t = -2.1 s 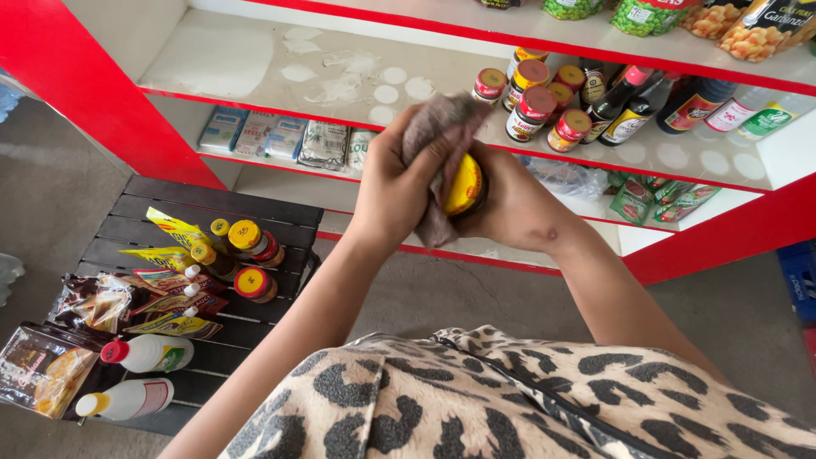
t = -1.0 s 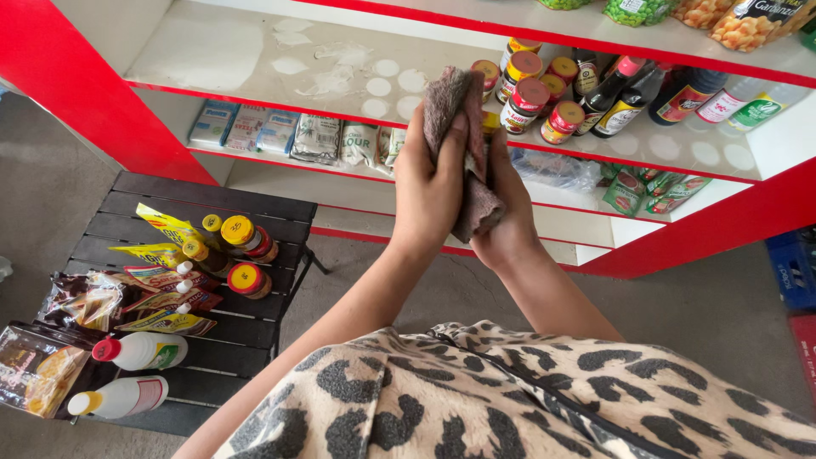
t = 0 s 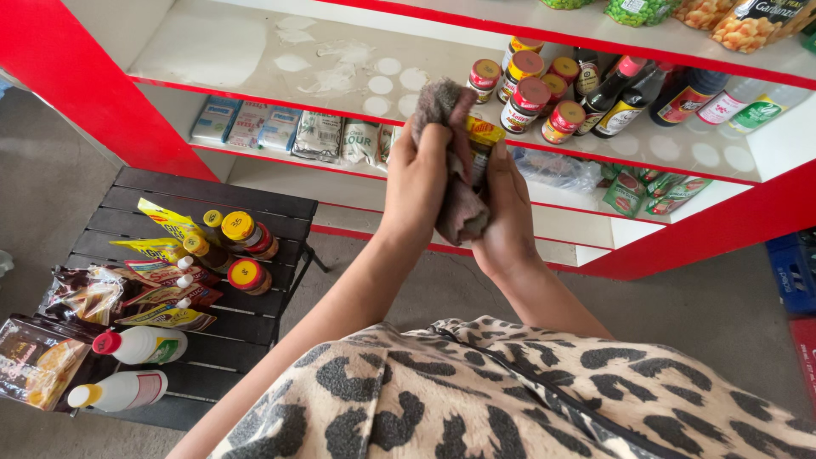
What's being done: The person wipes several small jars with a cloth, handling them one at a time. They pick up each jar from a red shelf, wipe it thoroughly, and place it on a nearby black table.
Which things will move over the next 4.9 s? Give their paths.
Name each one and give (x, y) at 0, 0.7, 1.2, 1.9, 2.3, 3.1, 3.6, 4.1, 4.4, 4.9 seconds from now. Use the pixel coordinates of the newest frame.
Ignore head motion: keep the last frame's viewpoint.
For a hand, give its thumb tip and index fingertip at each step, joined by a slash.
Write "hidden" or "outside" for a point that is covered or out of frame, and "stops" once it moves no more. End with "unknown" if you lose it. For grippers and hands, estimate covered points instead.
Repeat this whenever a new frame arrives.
gray and pink cloth: (453, 159) (438, 185) (473, 177) (408, 167) (373, 156) (397, 160) (349, 250) (325, 268) (282, 301) (250, 310)
dark jar with yellow lid: (479, 150) (476, 162) (484, 123) (480, 150) (466, 180) (427, 194) (388, 220) (342, 235) (318, 218) (253, 246)
left hand: (440, 128)/(461, 114) (441, 129)/(466, 121) (467, 155)/(451, 133) (431, 143)/(412, 120) (403, 145)/(397, 107) (402, 146)/(421, 131) (365, 198)/(403, 199) (309, 226)/(328, 223) (279, 260)/(255, 235) (248, 258)/(217, 242)
right hand: (505, 146)/(468, 136) (483, 142)/(470, 126) (535, 99)/(462, 111) (531, 116)/(454, 135) (441, 212)/(437, 179) (397, 231)/(410, 169) (372, 273)/(358, 202) (325, 281)/(308, 220) (297, 255)/(295, 201) (258, 262)/(230, 213)

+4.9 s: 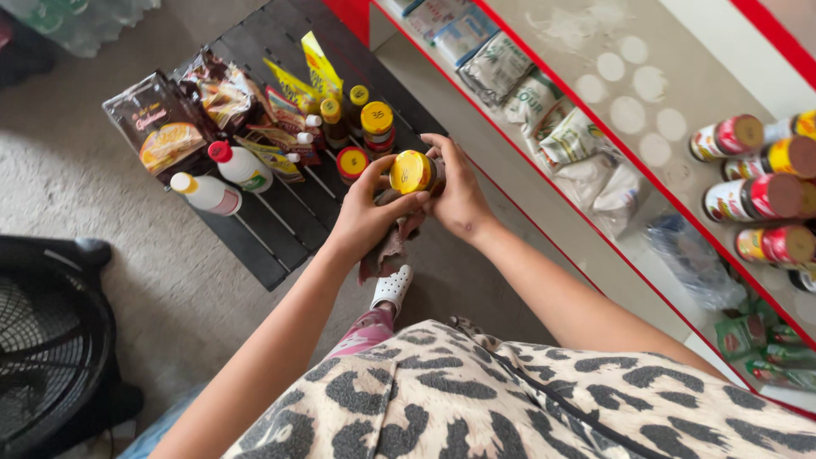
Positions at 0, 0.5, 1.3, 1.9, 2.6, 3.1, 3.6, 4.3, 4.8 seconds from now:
gray and pink cloth: (389, 245) (345, 213) (351, 207) (436, 180) (575, 232) (569, 228) (577, 223) (720, 172) outside
dark jar with yellow lid: (416, 175) (339, 159) (357, 160) stops
small red-lidded jar with yellow sticker: (727, 139) (727, 139) (727, 139) (727, 139) (727, 139) (727, 139) (729, 156) (679, 190) (707, 234)
left hand: (422, 199)/(397, 156) (350, 169)/(320, 145) (343, 167)/(327, 182) (405, 138)/(472, 140) (566, 202)/(604, 212) (548, 195)/(584, 203) (563, 190)/(603, 202) (724, 159)/(714, 129) outside
right hand: (415, 198)/(427, 137) (392, 170)/(395, 121) (383, 170)/(384, 136) (479, 169)/(481, 166) (610, 258)/(638, 200) (704, 176)/(753, 183) (722, 156)/(784, 164) (703, 229)/(780, 183) (720, 272)/outside

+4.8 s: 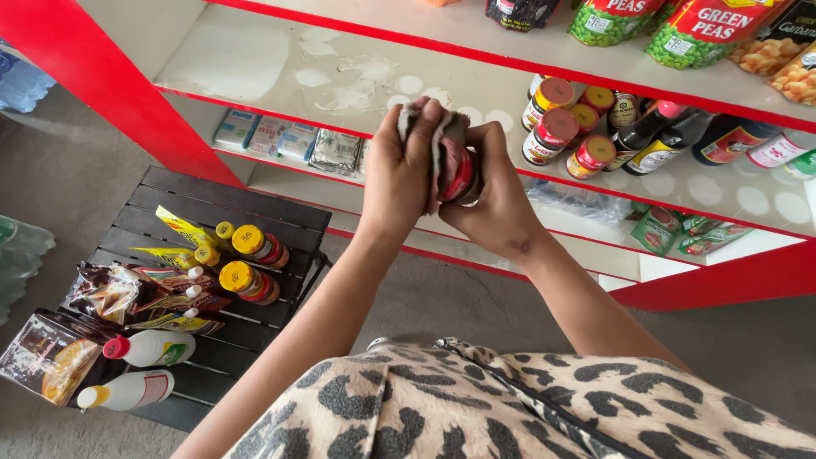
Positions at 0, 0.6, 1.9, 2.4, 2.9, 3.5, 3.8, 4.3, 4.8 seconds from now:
gray and pink cloth: (440, 147) (410, 164) (483, 167) (473, 148) (430, 171) (460, 170) (424, 182) (393, 230) (431, 202)
small red-lidded jar with yellow sticker: (462, 176) (481, 173) (517, 172) (511, 158) (471, 161) (478, 180) (442, 209) (444, 210) (484, 215)
left hand: (434, 98)/(438, 104) (374, 142)/(420, 125) (479, 146)/(472, 108) (443, 142)/(476, 157) (423, 139)/(480, 146) (455, 171)/(451, 148) (432, 159)/(446, 180) (397, 188)/(438, 193) (435, 223)/(437, 167)
right hand: (429, 202)/(455, 145) (473, 219)/(484, 153) (489, 180)/(505, 163) (503, 193)/(500, 169) (499, 181)/(486, 154) (481, 159)/(476, 184) (438, 228)/(450, 188) (466, 252)/(457, 175) (496, 189)/(471, 199)

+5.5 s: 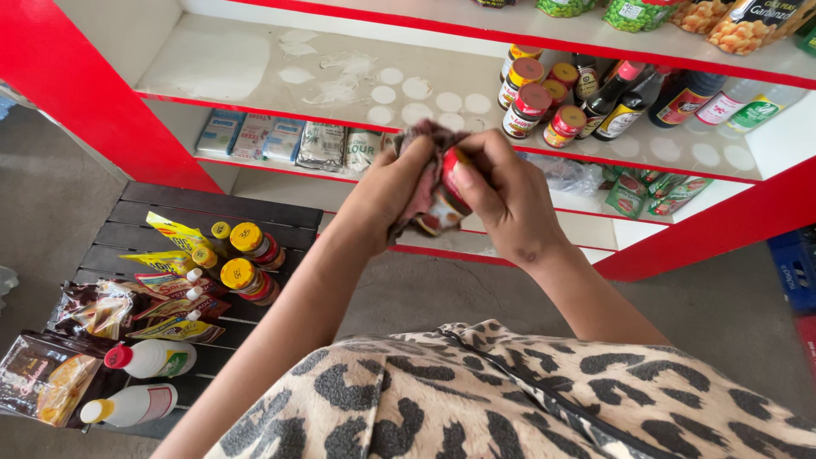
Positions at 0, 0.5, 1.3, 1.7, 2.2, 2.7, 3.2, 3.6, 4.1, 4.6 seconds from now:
gray and pink cloth: (418, 179) (444, 212) (423, 189) (411, 243) (433, 190) (404, 167) (402, 254) (399, 230) (368, 157) (415, 185)
small red-lidded jar with yellow sticker: (447, 194) (460, 142) (449, 166) (421, 199) (458, 200) (433, 178) (415, 216) (414, 177) (449, 174) (436, 200)
left hand: (430, 141)/(446, 152) (438, 170)/(473, 186) (397, 133)/(436, 153) (409, 178)/(449, 209) (446, 222)/(431, 158) (408, 168)/(412, 143) (407, 199)/(439, 231) (379, 172)/(402, 187) (351, 157)/(377, 133) (416, 163)/(396, 185)
right hand: (463, 163)/(462, 156) (516, 106)/(473, 125) (460, 151)/(454, 149) (442, 189)/(431, 154) (446, 166)/(432, 188) (445, 149)/(444, 186) (411, 221)/(397, 174) (389, 205)/(402, 163) (439, 226)/(426, 193) (435, 236)/(437, 206)

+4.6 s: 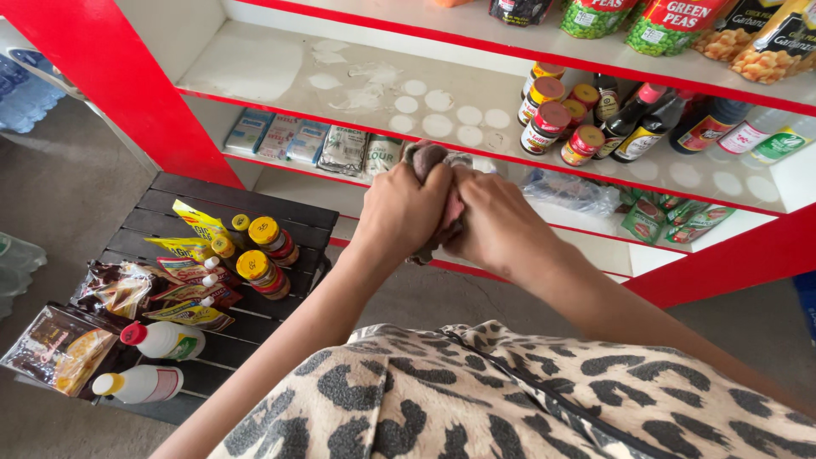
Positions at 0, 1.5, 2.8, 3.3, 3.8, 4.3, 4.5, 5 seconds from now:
gray and pink cloth: (436, 191) (350, 167) (356, 189) (303, 164) (336, 183) (309, 302) (270, 320) (243, 316)
small red-lidded jar with yellow sticker: (455, 208) (383, 213) (388, 238) (362, 181) (366, 161) (322, 196) (298, 220) (254, 217)
left hand: (439, 170)/(417, 191) (339, 132)/(350, 173) (364, 180)/(357, 194) (295, 146)/(321, 132) (352, 216)/(320, 171) (307, 295)/(310, 283) (263, 284)/(275, 316) (228, 290)/(250, 307)
right hand: (452, 242)/(457, 213) (358, 245)/(355, 187) (372, 228)/(354, 218) (345, 189)/(338, 176) (358, 150)/(334, 157) (312, 182)/(314, 185) (283, 220)/(290, 203) (236, 231)/(240, 201)

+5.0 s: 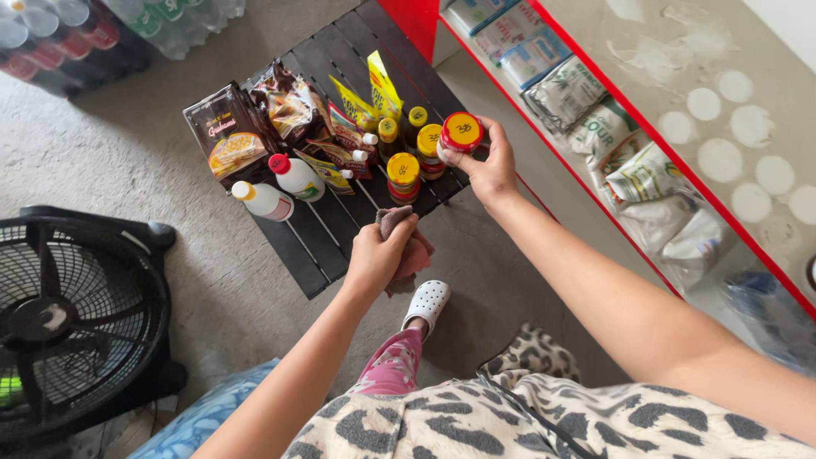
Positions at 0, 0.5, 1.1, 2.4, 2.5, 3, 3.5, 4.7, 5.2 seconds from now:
gray and pink cloth: (407, 251) (406, 233) (410, 232) (612, 279) (623, 284) (707, 317) (717, 337) outside (765, 355)
small red-lidded jar with yellow sticker: (459, 138) (444, 124) (437, 123) (435, 135) stops
left hand: (411, 220)/(415, 244) (410, 200)/(408, 224) (415, 202)/(412, 226) (592, 241)/(617, 252) (598, 246)/(629, 256) (680, 273)/(719, 283) (697, 292)/(743, 306) outside outside
right hand: (444, 152)/(467, 121) (433, 136)/(452, 105) (442, 150)/(455, 107) (719, 281)/(709, 275) (754, 295)/(752, 290) outside outside outside outside

